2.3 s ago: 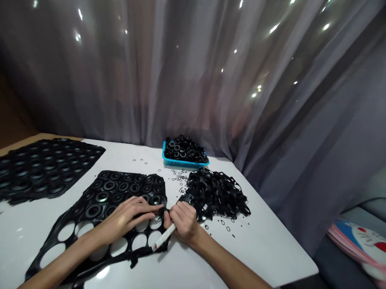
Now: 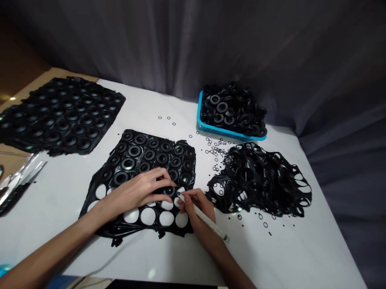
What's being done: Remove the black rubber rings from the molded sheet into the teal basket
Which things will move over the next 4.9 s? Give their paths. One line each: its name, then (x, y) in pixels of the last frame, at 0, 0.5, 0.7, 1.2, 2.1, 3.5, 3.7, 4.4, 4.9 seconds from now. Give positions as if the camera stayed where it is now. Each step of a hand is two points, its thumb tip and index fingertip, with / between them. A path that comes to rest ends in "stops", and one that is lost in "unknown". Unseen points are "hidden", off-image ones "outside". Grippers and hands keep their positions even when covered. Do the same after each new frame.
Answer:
white pen-shaped craft knife: (203, 217) (192, 220) (199, 215) (190, 219) (193, 211) (164, 228) (174, 240) (281, 112) (267, 90)
black molded rubber sheet with holes: (144, 183) (144, 184) (143, 185) (138, 188) (133, 192) (138, 188) (138, 189) (143, 187) (150, 183)
black rubber ring: (169, 191) (172, 190) (170, 192) (171, 192) (161, 202) hidden hidden hidden hidden
left hand: (173, 199)/(177, 187) (174, 193)/(175, 187) (173, 187)/(174, 186) (167, 189)/(177, 186) (164, 195)/(171, 201) (169, 194)/(178, 195) (172, 196)/(183, 198) (174, 196)/(180, 198) (174, 191)/(182, 188)
right hand: (185, 195)/(182, 197) (182, 192)/(176, 191) (178, 193)/(177, 192) (185, 190)/(181, 192) (189, 190)/(184, 192) (180, 206)/(171, 192) (184, 211)/(175, 201) (283, 113)/(285, 111) (257, 97)/(260, 98)

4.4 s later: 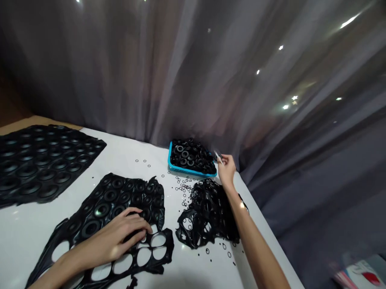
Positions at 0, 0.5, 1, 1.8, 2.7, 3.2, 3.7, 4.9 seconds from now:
white pen-shaped craft knife: (219, 158) (211, 144) (236, 165) (193, 235) (188, 236) (179, 236) (174, 235) (155, 242)
black molded rubber sheet with holes: (115, 229) (122, 224) (121, 228) (119, 229) (124, 225) (125, 222) (120, 225) (126, 223)
left hand: (146, 233)/(151, 236) (146, 230)/(154, 226) (150, 214)/(152, 210) (156, 216)/(163, 207) (158, 222)/(161, 214) (158, 217)/(160, 214) (156, 217)/(164, 211) (148, 218)/(166, 206)
right hand: (219, 159)/(221, 157) (207, 147)/(209, 148) (230, 158)/(216, 161) (175, 215)/(172, 216) (170, 220)/(169, 212) (165, 216)/(162, 212) (170, 210)/(165, 208) (163, 216)/(160, 214)

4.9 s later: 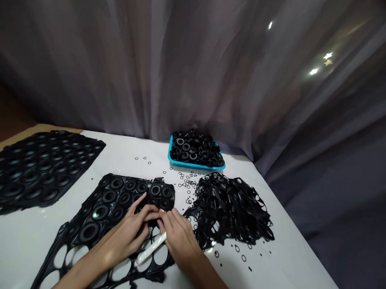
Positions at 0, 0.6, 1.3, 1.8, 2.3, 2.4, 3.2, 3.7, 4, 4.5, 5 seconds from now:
white pen-shaped craft knife: (152, 248) (204, 234) (201, 125) (190, 225) (176, 248) (175, 248) (169, 244) (165, 240) (168, 237) (174, 238) (136, 225)
black molded rubber sheet with holes: (118, 229) (117, 230) (124, 222) (119, 232) (113, 233) (114, 233) (113, 233) (110, 239) (110, 239) (114, 235) (115, 235)
left hand: (144, 222)/(162, 207) (146, 223)/(165, 218) (141, 214)/(150, 210) (142, 219)/(150, 210) (147, 221)/(153, 207) (148, 222)/(153, 206) (148, 219)/(150, 203) (144, 217)/(149, 209) (141, 220)/(151, 214) (137, 220)/(146, 210) (136, 230)/(149, 195)
right hand: (160, 219)/(158, 217) (206, 199)/(205, 185) (204, 125)/(201, 126) (170, 205)/(164, 211) (157, 224)/(154, 218) (157, 223)/(155, 218) (152, 220)/(149, 215) (159, 213)/(157, 213) (159, 212)/(159, 209) (163, 216)/(159, 215) (138, 214)/(144, 214)

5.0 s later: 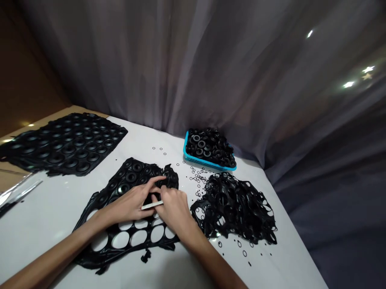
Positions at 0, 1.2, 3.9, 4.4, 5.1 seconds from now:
white pen-shaped craft knife: (153, 205) (230, 145) (238, 168) stops
left hand: (153, 208)/(167, 181) (163, 212)/(169, 194) unknown
right hand: (155, 195)/(160, 196) (232, 141)/(232, 144) (242, 168)/(243, 171) stops

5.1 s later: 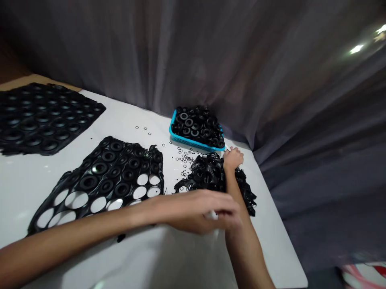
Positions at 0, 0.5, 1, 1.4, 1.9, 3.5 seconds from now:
white pen-shaped craft knife: (227, 149) (242, 144) (156, 216) (152, 207) (158, 197) (157, 199)
black molded rubber sheet with holes: (106, 185) (106, 185) (106, 184) (103, 189) (108, 191) (106, 194)
left hand: (239, 224)/(228, 236) (157, 167)/(154, 166) (153, 164)/(155, 170) (153, 168)/(155, 171) (159, 165)/(161, 164) (122, 137)/(126, 152)
right hand: (231, 149)/(233, 151) (243, 149)/(245, 144) (158, 191)/(156, 186) (154, 187)/(157, 191) (160, 179)/(163, 178) (153, 183)/(163, 175)

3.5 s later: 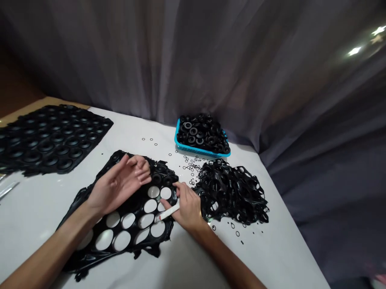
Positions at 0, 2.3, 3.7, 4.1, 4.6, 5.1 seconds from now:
white pen-shaped craft knife: (169, 212) (166, 194) (176, 195) stops
black molded rubber sheet with holes: (121, 210) (118, 209) (121, 198) stops
small metal nippers: hidden outside (183, 209) stops
left hand: (135, 156)/(139, 170) (68, 181)/(73, 176) (165, 192)/(161, 183) (167, 195)/(165, 185) stops
right hand: (164, 196)/(173, 186) (156, 203)/(170, 187) (173, 204)/(168, 198) stops

